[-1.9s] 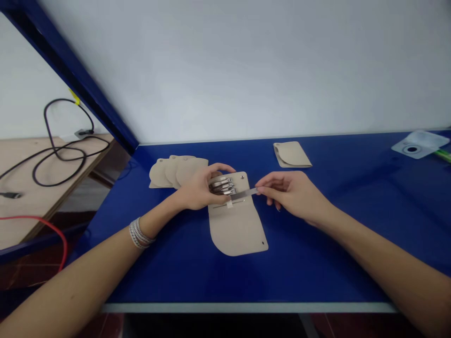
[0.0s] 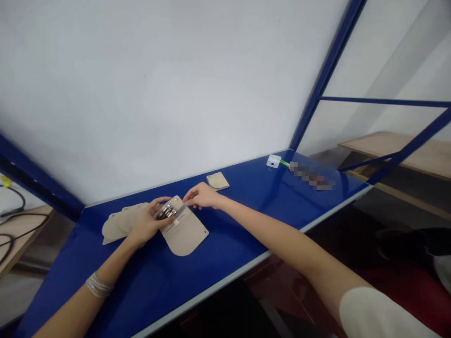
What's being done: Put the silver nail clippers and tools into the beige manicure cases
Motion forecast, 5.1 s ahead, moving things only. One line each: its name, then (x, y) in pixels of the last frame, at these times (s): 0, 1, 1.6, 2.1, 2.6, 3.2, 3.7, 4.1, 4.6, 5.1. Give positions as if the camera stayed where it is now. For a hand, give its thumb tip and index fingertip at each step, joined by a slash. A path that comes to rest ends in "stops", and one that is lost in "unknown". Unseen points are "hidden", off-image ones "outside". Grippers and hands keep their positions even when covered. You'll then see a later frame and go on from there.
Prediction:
open beige manicure case with silver tools: (180, 226) (176, 215) (179, 218) stops
silver nail file: (180, 211) (175, 208) (172, 214) (172, 215) (172, 215) (175, 212) (175, 211) (176, 209) (176, 208) (173, 213)
left hand: (177, 217)/(172, 200) (169, 211)/(160, 197) (170, 214)/(162, 199) stops
right hand: (185, 205)/(184, 203) (175, 199)/(174, 197) (174, 204)/(172, 202) (175, 206)/(173, 204) (175, 207)/(172, 205) (177, 206)/(173, 203) (177, 204)/(174, 202) (179, 201)/(176, 200) (179, 200)/(176, 200) (173, 209)/(172, 207)

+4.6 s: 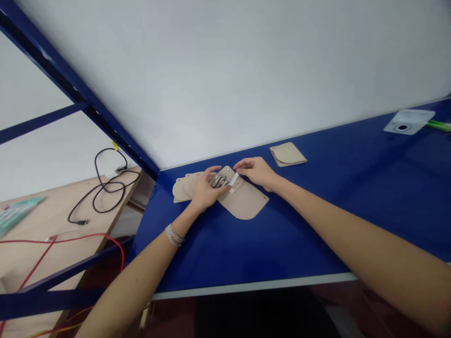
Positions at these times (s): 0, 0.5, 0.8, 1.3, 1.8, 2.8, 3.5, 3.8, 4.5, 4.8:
right hand: (237, 171)/(233, 170) (232, 180)/(230, 178) (232, 181)/(230, 178) (232, 183)/(229, 178) (233, 182)/(229, 179) (234, 180)/(229, 178) stops

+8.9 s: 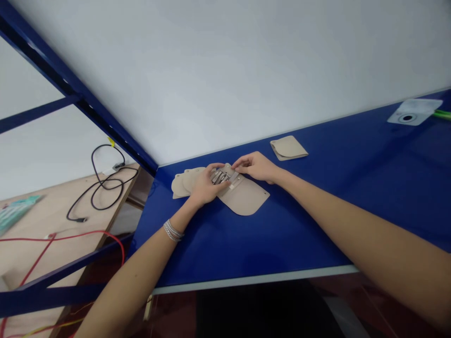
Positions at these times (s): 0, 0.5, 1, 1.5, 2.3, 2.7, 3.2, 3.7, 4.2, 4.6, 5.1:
right hand: (235, 170)/(232, 170) (236, 168)/(233, 168) (240, 164)/(237, 164) (239, 166)/(235, 167) (237, 167)/(234, 168) (235, 170)/(232, 168) (234, 172)/(230, 170) (233, 178)/(229, 172) stops

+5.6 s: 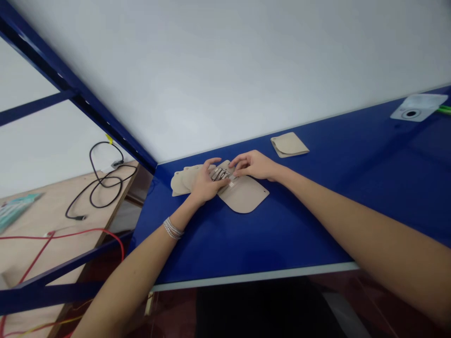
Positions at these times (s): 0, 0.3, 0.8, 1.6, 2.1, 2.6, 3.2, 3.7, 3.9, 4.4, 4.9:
right hand: (233, 176)/(229, 169) (233, 176)/(229, 168) (234, 174)/(230, 168) (230, 174)/(237, 178) stops

